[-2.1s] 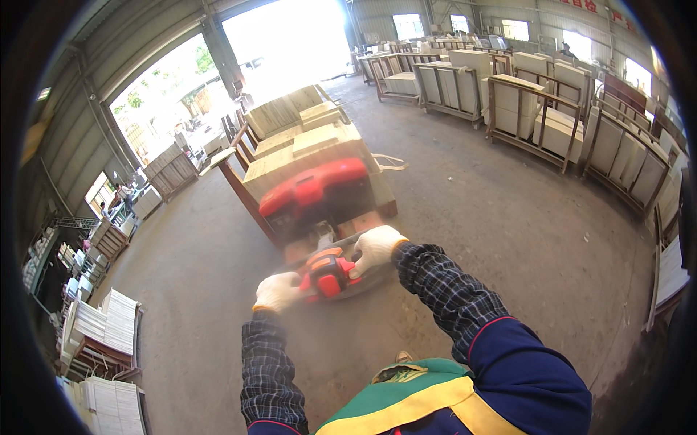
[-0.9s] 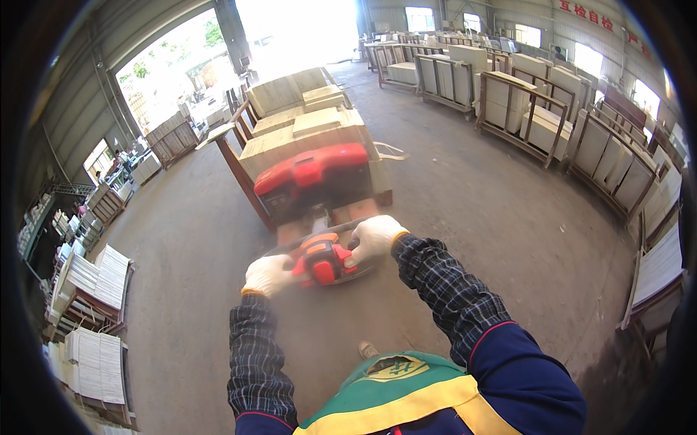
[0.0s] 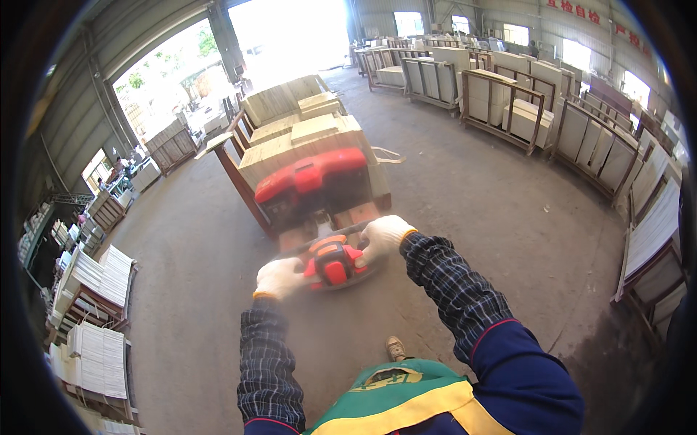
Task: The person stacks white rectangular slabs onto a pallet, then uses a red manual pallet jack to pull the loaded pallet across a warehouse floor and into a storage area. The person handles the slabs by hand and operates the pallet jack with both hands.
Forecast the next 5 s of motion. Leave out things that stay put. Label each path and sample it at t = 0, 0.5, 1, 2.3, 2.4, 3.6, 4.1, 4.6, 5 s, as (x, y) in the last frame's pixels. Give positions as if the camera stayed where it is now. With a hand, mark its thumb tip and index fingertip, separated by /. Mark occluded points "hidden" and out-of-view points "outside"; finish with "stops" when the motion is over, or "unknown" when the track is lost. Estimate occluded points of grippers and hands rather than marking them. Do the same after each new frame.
red pallet jack: (318, 204) (323, 226) (329, 249) (342, 343) (344, 346) (374, 434) outside outside outside
rack pallet loaded with white slabs: (294, 136) (293, 150) (299, 160) (290, 250) (293, 252) (334, 384) outside outside outside
left hand: (320, 279)/(299, 270) (328, 304)/(306, 297) (320, 339)/(296, 326) (348, 414)/(323, 398) (348, 415)/(322, 399) outside outside outside outside
right hand: (361, 264)/(368, 244) (373, 290)/(378, 267) (367, 328)/(376, 302) (406, 408)/(412, 375) (407, 410)/(414, 378) outside outside outside outside

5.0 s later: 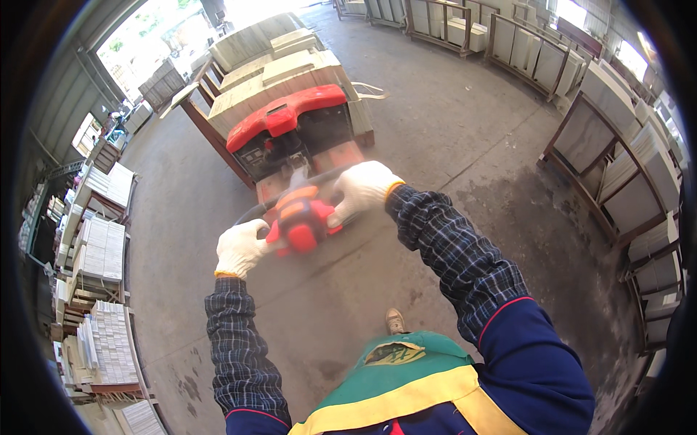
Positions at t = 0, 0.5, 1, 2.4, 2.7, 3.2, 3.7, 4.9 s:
red pallet jack: (294, 147) (290, 182) (300, 202) (342, 260) (345, 280) (337, 297) (366, 317) (393, 386)
rack pallet loaded with white slabs: (269, 75) (253, 104) (257, 117) (299, 164) (295, 182) (266, 205) (306, 219) (347, 349)
left hand: (287, 240)/(266, 233) (303, 275)/(277, 262) (318, 305)/(290, 291) (337, 366)/(310, 352) (352, 373)/(321, 360) (370, 382)/(336, 369) (367, 398)/(335, 385) outside/(370, 421)
right hand: (335, 222)/(342, 198) (359, 260)/(364, 228) (376, 289)/(379, 255) (399, 356)/(404, 317) (415, 361)/(418, 325) (420, 366)/(430, 328) (421, 390)/(423, 352) (454, 420)/(457, 389)

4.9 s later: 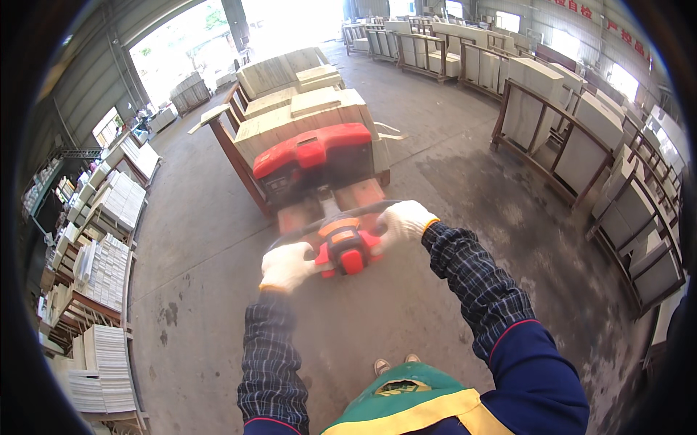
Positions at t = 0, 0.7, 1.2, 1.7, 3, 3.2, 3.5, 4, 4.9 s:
red pallet jack: (320, 181) (333, 203) (338, 226) (336, 254) (354, 341) (343, 352) (347, 358) (365, 360) (370, 371)
rack pallet loaded with white slabs: (294, 109) (318, 117) (323, 129) (309, 145) (314, 236) (290, 256) (296, 264) (327, 264) (331, 277)
left hand: (331, 265)/(308, 255) (278, 301)/(260, 290) (290, 326)/(267, 312) (302, 357)/(277, 342) outside outside outside outside outside
right hand: (377, 253)/(381, 230) (340, 293)/(352, 274) (352, 322)/(358, 295) (360, 357)/(372, 321) outside/(426, 405) outside/(435, 415) outside/(431, 422) outside outside

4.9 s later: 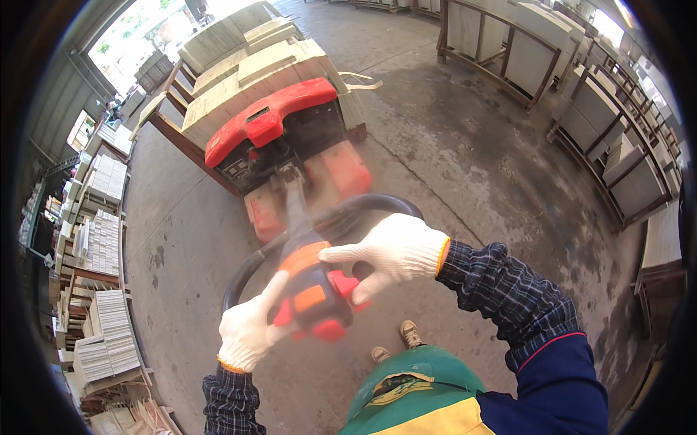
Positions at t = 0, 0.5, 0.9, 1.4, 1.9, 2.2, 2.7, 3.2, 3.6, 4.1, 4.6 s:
red pallet jack: (282, 161) (284, 161) (283, 163) (283, 166) (293, 167) (300, 171) (286, 185) (273, 204) (290, 213) (314, 217) (319, 232)
rack pallet loaded with white slabs: (242, 76) (246, 75) (243, 76) (239, 78) (250, 73) (258, 71) (237, 92) (206, 117) (225, 115) (260, 106) (258, 115)
left hand: (296, 324)/(281, 274) (297, 325)/(283, 275) (299, 325)/(283, 275) (301, 313)/(279, 290) (297, 310)/(270, 297) (295, 308)/(270, 297) (308, 310)/(279, 301) (325, 320)/(297, 313) (329, 333)/(300, 324) (323, 348)/(294, 338) (329, 358)/(300, 347)
right hand: (360, 297)/(330, 256) (363, 297)/(334, 257) (363, 296)/(333, 255) (362, 291)/(350, 257) (352, 289)/(362, 254) (352, 289)/(360, 252) (362, 294)/(372, 253) (385, 300)/(395, 263) (391, 312)/(397, 276) (386, 333)/(388, 293) (389, 346)/(390, 305)

